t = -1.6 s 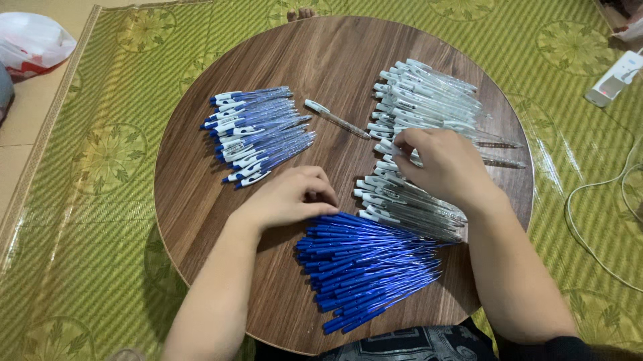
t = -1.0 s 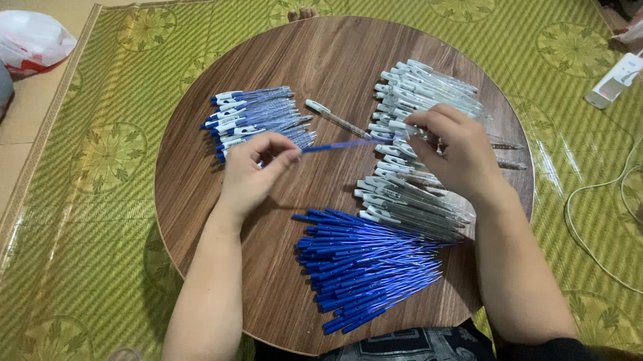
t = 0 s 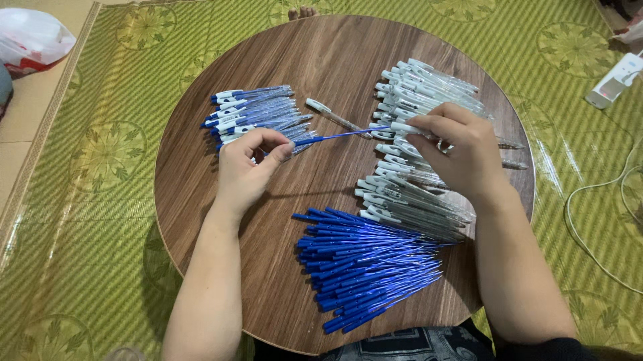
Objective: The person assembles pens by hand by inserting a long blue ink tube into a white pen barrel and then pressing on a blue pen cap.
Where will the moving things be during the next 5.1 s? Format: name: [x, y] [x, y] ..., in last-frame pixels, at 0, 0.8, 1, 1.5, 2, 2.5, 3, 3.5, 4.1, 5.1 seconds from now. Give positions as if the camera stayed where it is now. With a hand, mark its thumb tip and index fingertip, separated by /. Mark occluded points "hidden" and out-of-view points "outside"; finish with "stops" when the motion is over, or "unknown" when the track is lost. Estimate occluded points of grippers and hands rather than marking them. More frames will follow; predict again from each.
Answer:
blue ink tube: [340, 135] [361, 160] [314, 120] hidden hidden hidden hidden hidden hidden hidden
clear pen barrel with white clip: [430, 134] [375, 162] [315, 120] [260, 112] [296, 117] stops
blue ink tube: hidden hidden hidden hidden hidden [373, 224] [338, 150] [330, 143] [357, 181] [312, 136]
clear pen barrel with white clip: hidden hidden hidden hidden hidden [426, 148] [432, 134] [431, 142] [374, 183] [312, 136]
left hand: [293, 145]/[289, 142] [350, 160]/[344, 156] [260, 120]/[261, 122] [217, 129]/[213, 129] [288, 157]/[291, 147] [333, 213]/[332, 212] [287, 158]/[285, 156] [280, 150]/[279, 151] [344, 181]/[338, 179] [253, 116]/[254, 128]
right hand: [414, 134]/[410, 123] [359, 170]/[353, 144] [383, 150]/[384, 112] [397, 145]/[390, 117] [415, 162]/[413, 148] [407, 150]/[408, 135] [418, 138]/[409, 122] [410, 143]/[402, 131] [353, 185]/[342, 174] [387, 145]/[382, 132]

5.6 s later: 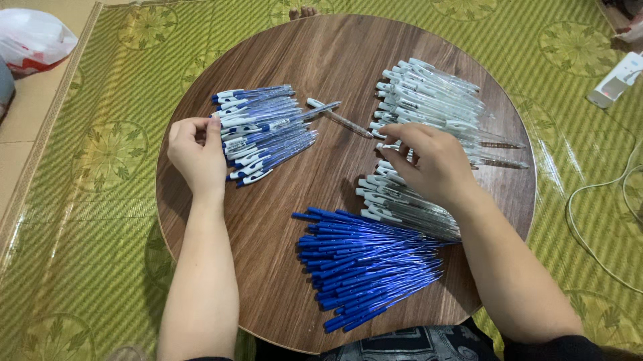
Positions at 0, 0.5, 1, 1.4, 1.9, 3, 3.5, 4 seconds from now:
clear pen barrel with white clip: [340, 117] [340, 117] [341, 120] [339, 111] [351, 142] [436, 105] [417, 123] [377, 151]
blue ink tube: hidden hidden hidden hidden hidden [334, 121] [337, 136] [367, 152]
left hand: [214, 117]/[211, 125] [278, 133]/[274, 127] [276, 136]/[268, 133] [261, 137]/[245, 140] [340, 175]/[342, 168] [288, 139]/[287, 136] [296, 143]/[298, 137] [336, 159]/[334, 159]
right hand: [386, 151]/[381, 131] [387, 151]/[381, 132] [365, 139]/[361, 131] [345, 125]/[350, 117] [353, 173]/[347, 156] [444, 103]/[439, 96] [429, 114]/[421, 117] [384, 143]/[381, 148]

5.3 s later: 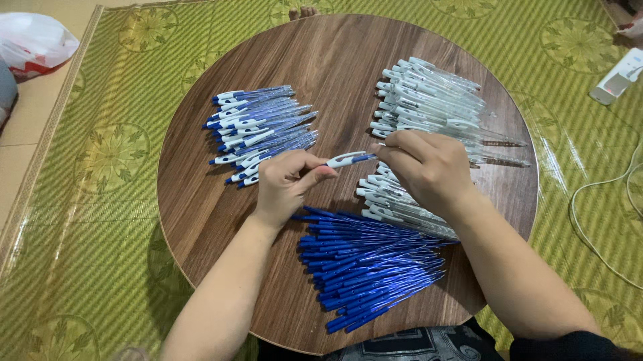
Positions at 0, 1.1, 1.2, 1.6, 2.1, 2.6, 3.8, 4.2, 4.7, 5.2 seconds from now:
clear pen barrel with white clip: [372, 155] [251, 109] [251, 109] [245, 105] hidden hidden hidden hidden hidden hidden
blue ink tube: [364, 157] [251, 109] [251, 109] [245, 105] hidden hidden hidden hidden hidden hidden
blue ink tube: hidden hidden hidden hidden hidden [355, 220] [345, 166] [333, 145] [317, 116] [260, 107]
clear pen barrel with white clip: hidden hidden hidden hidden hidden [425, 179] [408, 169] [369, 170] [317, 116] [260, 107]
left hand: [341, 168]/[329, 166] [197, 116]/[202, 121] [197, 116]/[202, 121] [195, 112]/[196, 115] [199, 113]/[196, 107] [319, 214]/[322, 210] [302, 162]/[303, 156] [322, 155]/[330, 112] [266, 116]/[268, 112] [210, 114]/[212, 107]
right hand: [382, 147]/[383, 154] [394, 140]/[390, 133] [394, 141]/[390, 133] [391, 142]/[388, 137] [391, 151]/[388, 147] [404, 185]/[418, 182] [397, 175]/[393, 169] [349, 168]/[343, 161] [374, 141]/[375, 116] [382, 139]/[378, 119]

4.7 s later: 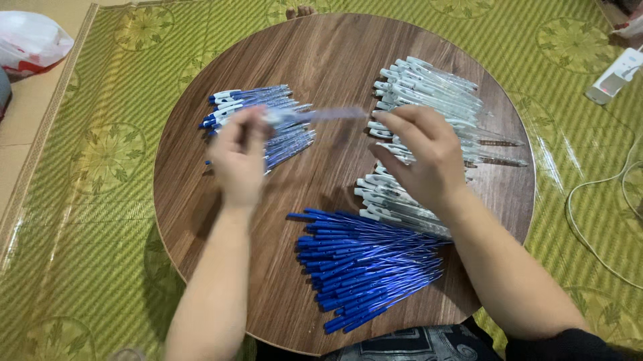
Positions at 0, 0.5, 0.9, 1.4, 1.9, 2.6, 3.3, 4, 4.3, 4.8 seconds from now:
blue ink tube: [315, 115] [258, 106] hidden hidden hidden hidden hidden hidden hidden hidden
clear pen barrel with white clip: [315, 115] [258, 106] hidden hidden hidden hidden hidden hidden hidden hidden
blue ink tube: hidden hidden hidden hidden [374, 227] [339, 151] [337, 152] [339, 159] [333, 148] [339, 150]
clear pen barrel with white clip: hidden hidden hidden hidden [419, 163] [445, 145] [445, 146] [414, 164] [415, 150] [415, 150]
left hand: [264, 115]/[266, 111] [207, 112]/[209, 105] [198, 110]/[207, 102] [325, 208]/[328, 204] [345, 219]/[340, 212] [290, 161]/[288, 159] [288, 159]/[288, 159] [294, 156]/[295, 155] [290, 153]/[286, 149] [283, 167]/[317, 145]
right hand: [374, 140]/[375, 115] [381, 138]/[377, 118] [395, 153]/[390, 144] [407, 190]/[412, 184] [398, 174]/[405, 167] [429, 152]/[429, 145] [430, 148]/[427, 142] [410, 162]/[407, 158] [410, 160]/[402, 150] [409, 160]/[399, 149]

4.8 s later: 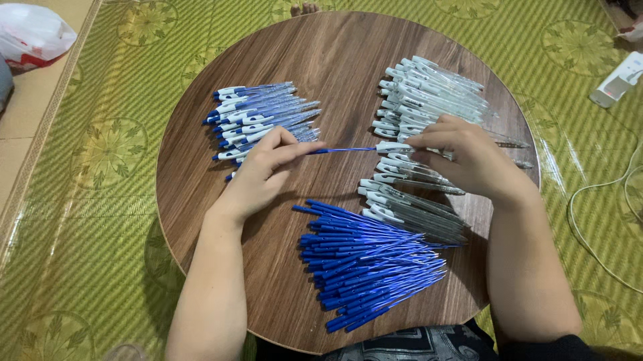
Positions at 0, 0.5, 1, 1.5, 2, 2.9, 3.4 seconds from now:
blue ink tube: [344, 149] [341, 154] [338, 149] [356, 173] [362, 164] [251, 104] hidden
clear pen barrel with white clip: [420, 150] [415, 154] [415, 152] [375, 174] [374, 165] [251, 104] hidden
left hand: [287, 165]/[322, 144] [305, 150]/[326, 145] [306, 150]/[319, 144] [348, 184]/[353, 116] [336, 158]/[334, 151] [200, 112]/[201, 107] [281, 145]/[288, 130]
right hand: [413, 160]/[404, 148] [406, 161]/[398, 159] [410, 155]/[404, 154] [364, 182]/[356, 172] [368, 170]/[357, 162] [389, 147]/[382, 127] [399, 197]/[408, 191]

